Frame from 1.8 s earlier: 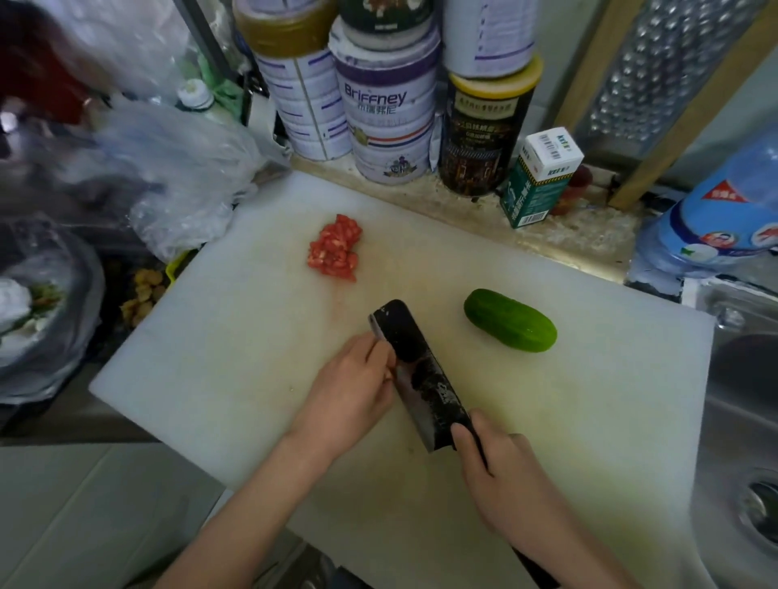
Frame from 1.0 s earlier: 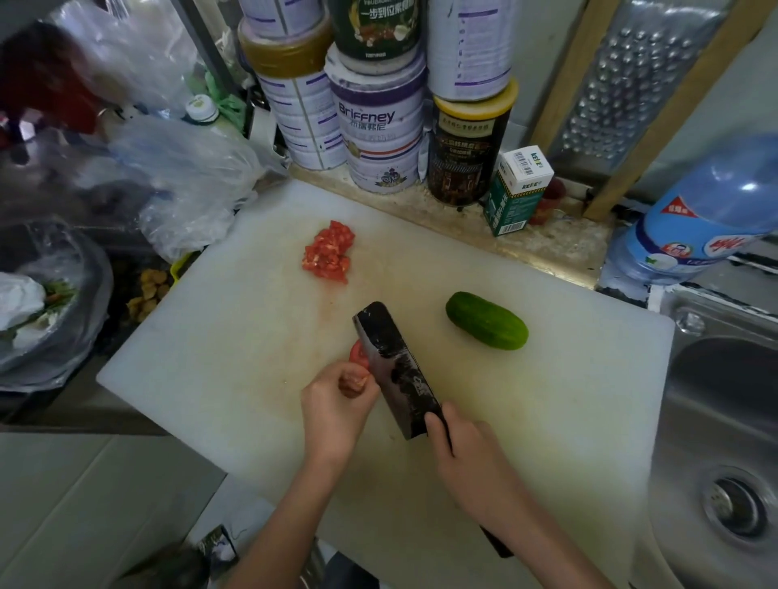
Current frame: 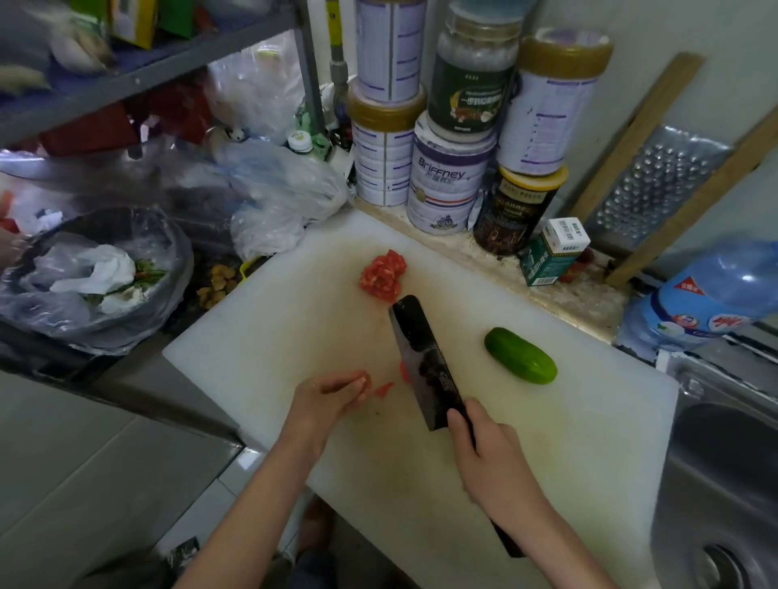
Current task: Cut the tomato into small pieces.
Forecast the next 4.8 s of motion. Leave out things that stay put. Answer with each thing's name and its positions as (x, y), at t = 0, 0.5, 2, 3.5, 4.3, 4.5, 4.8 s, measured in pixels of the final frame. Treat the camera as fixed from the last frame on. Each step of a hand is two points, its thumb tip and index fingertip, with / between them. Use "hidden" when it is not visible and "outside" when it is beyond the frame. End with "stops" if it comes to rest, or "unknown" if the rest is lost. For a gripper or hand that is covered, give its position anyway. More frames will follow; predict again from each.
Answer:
black kitchen knife: (435, 378) (252, 327) (396, 366) (441, 383) (439, 349) (444, 377) (441, 351)
red tomato piece: (405, 372) (405, 372) (405, 372) (426, 363) (430, 365) (436, 370) (434, 372)
small tomato stem scrap: (363, 380) (219, 316) hidden hidden hidden hidden hidden
left hand: (362, 385)/(365, 375) (217, 318)/(215, 316) (345, 360)/(350, 343) (428, 385)/(419, 356) (426, 385)/(423, 358) (423, 388)/(421, 363) (421, 389)/(422, 361)
right hand: (448, 410)/(447, 434) (265, 352)/(272, 376) (404, 400)/(397, 420) (463, 423)/(454, 425) (437, 390)/(447, 393) (441, 419)/(449, 423) (441, 391)/(450, 394)

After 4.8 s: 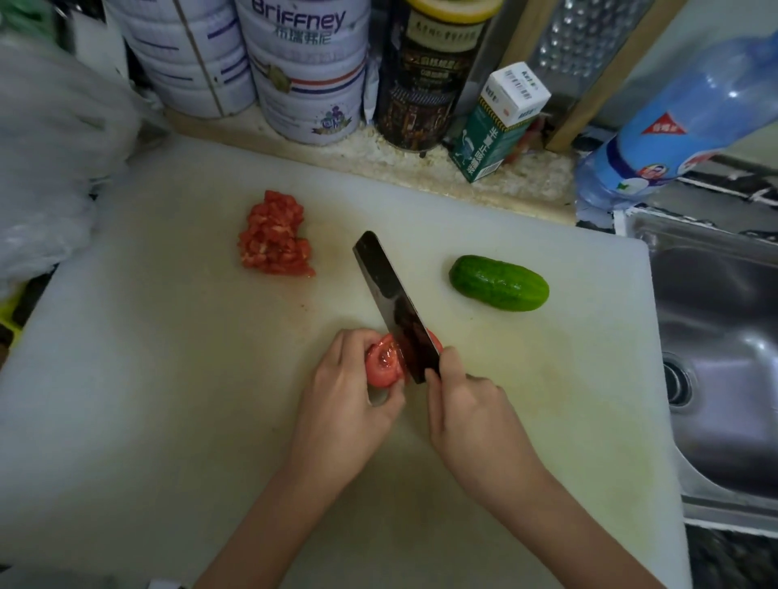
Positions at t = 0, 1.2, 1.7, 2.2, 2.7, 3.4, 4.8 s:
black kitchen knife: (405, 322) (473, 294) (500, 325) (489, 343) (377, 380) (412, 376) (429, 371)
red tomato piece: (408, 356) (416, 349) (416, 349) (412, 347) (318, 373) (318, 374) (280, 371)
thin tomato sliver: (350, 406) (350, 406) (350, 406) (350, 406) (350, 406) (350, 406) (374, 384)
left hand: (398, 384)/(386, 348) (389, 261)/(385, 220) (441, 369)/(392, 314) (434, 365)/(407, 314) (349, 392)/(306, 341) (344, 393)/(312, 345) (371, 367)/(382, 353)
right hand: (428, 380)/(438, 375) (489, 352)/(502, 370) (530, 385)/(538, 401) (520, 399)/(539, 408) (423, 435)/(423, 430) (447, 424)/(448, 428) (461, 434)/(463, 439)

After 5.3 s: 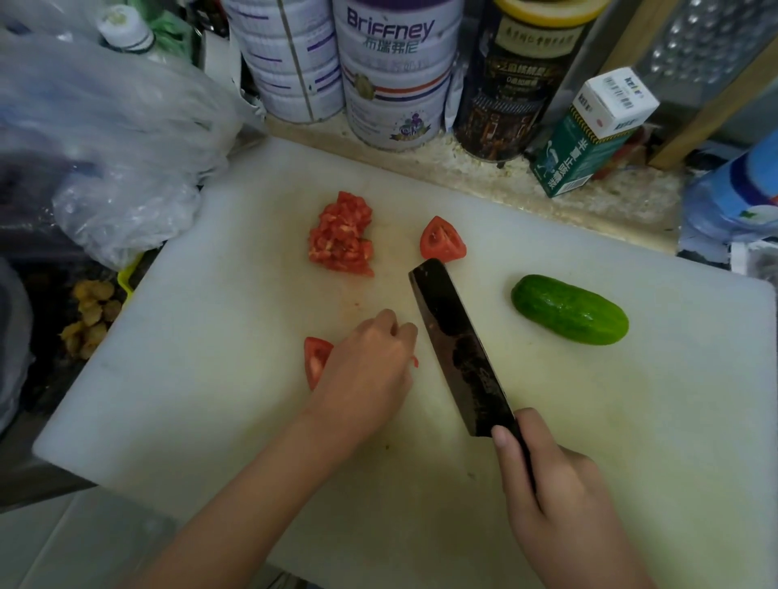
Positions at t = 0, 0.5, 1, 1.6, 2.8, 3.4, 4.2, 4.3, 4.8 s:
black kitchen knife: (469, 366) (456, 336) (454, 334) (368, 372) (366, 388) (336, 322) (364, 318) (358, 338) (363, 367)
left hand: (408, 341)/(411, 331) (365, 240)/(359, 242) (362, 264)/(361, 251) (335, 392)/(320, 334) (350, 383)/(335, 338) (346, 382)/(335, 342) (351, 391)/(332, 337) (347, 388)/(331, 336) (347, 387)/(336, 342)
right hand: (487, 436)/(501, 448) (482, 393)/(486, 398) (479, 386)/(487, 400) (398, 446)/(401, 450) (384, 438)/(408, 452) (379, 412)/(380, 385) (387, 385)/(402, 399) (382, 403)/(394, 414) (387, 427)/(395, 428)

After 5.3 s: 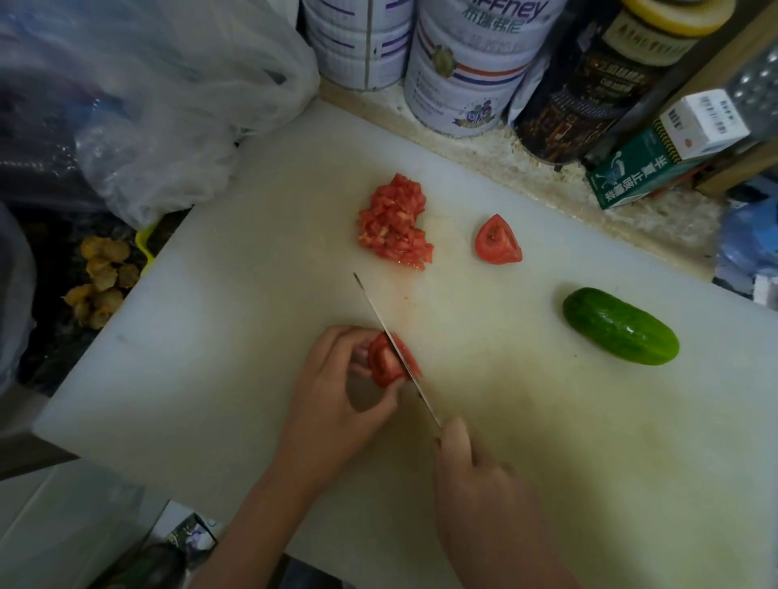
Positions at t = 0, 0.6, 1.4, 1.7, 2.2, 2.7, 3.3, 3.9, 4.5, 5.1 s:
black kitchen knife: (406, 364) (411, 351) (437, 359) (435, 371) (430, 390) (407, 377) (393, 343) (436, 335) (415, 368) (416, 379)
left hand: (401, 383)/(386, 338) (404, 389)/(386, 350) (400, 394)/(385, 338) (397, 390)/(386, 339) (398, 388)/(388, 344) (393, 383)/(384, 344) (395, 380)/(381, 351) (393, 391)/(381, 341) (390, 386)/(384, 338) (386, 387)/(381, 341)
right hand: (444, 484)/(456, 445) (433, 436)/(445, 418) (459, 430)/(467, 451) (454, 443)/(463, 466) (462, 446)/(463, 451) (426, 462)/(451, 451) (423, 449)/(435, 416) (453, 409)/(463, 432) (436, 446)/(447, 450) (444, 445)/(448, 450)

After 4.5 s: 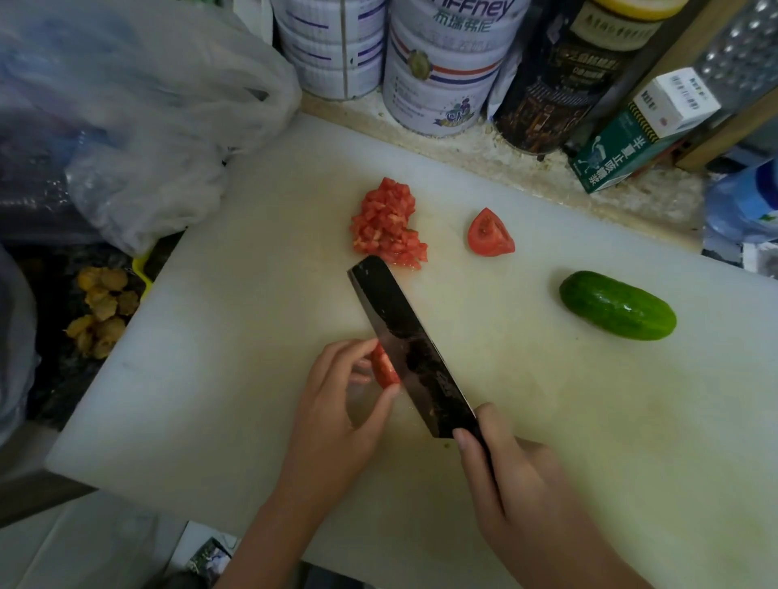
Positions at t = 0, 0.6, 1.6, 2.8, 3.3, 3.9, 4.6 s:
black kitchen knife: (422, 364) (424, 375) (402, 350) (415, 322) (412, 357) (409, 371) (394, 361)
left hand: (398, 386)/(387, 339) (394, 387)/(385, 342) (391, 378)/(378, 342) (383, 387)/(371, 343) (369, 365)/(369, 362) stops
right hand: (450, 439)/(461, 443) (458, 437)/(463, 443) (421, 417)/(432, 426) (434, 388)/(447, 408) (435, 424)/(445, 439) (431, 438)/(443, 447) (412, 435)/(425, 447)

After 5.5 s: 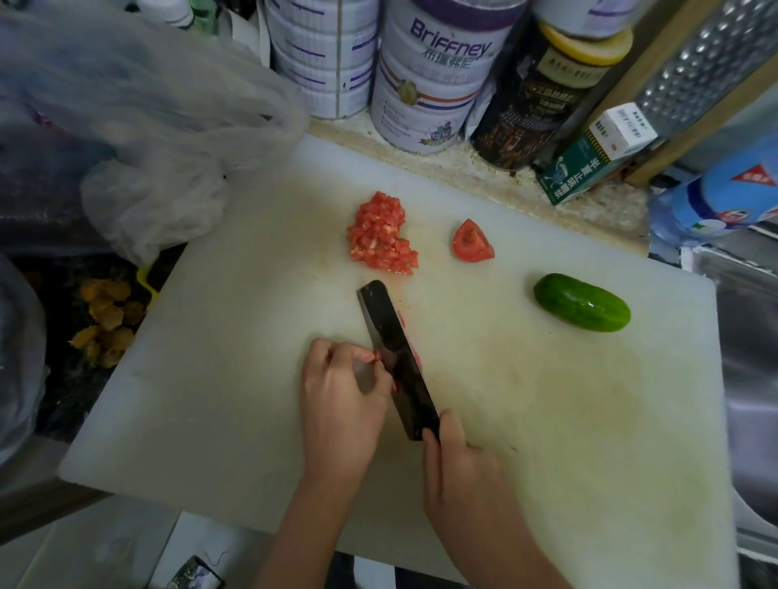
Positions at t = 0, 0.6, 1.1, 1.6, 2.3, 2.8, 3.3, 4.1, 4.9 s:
black kitchen knife: (404, 375) (414, 353) (458, 361) (422, 351) (417, 353) (415, 356) (410, 359) (404, 352) (409, 372)
red tomato piece: (382, 363) (379, 357) (394, 353) (385, 360) (386, 357) stops
left hand: (374, 367)/(370, 359) (370, 367)/(369, 365) (385, 375)/(374, 354) (384, 368)/(381, 352) (377, 351)/(374, 350) (378, 348)/(374, 344) (374, 350)/(371, 342) (375, 350)/(371, 342) (374, 356)/(371, 348)
right hand: (415, 432)/(428, 440) (430, 411)/(436, 425) (473, 422)/(488, 432) (445, 409)/(456, 422) (437, 416)/(448, 425) (434, 416)/(446, 428) (431, 420)/(441, 429) (419, 413)/(431, 418) (424, 429)/(435, 434)

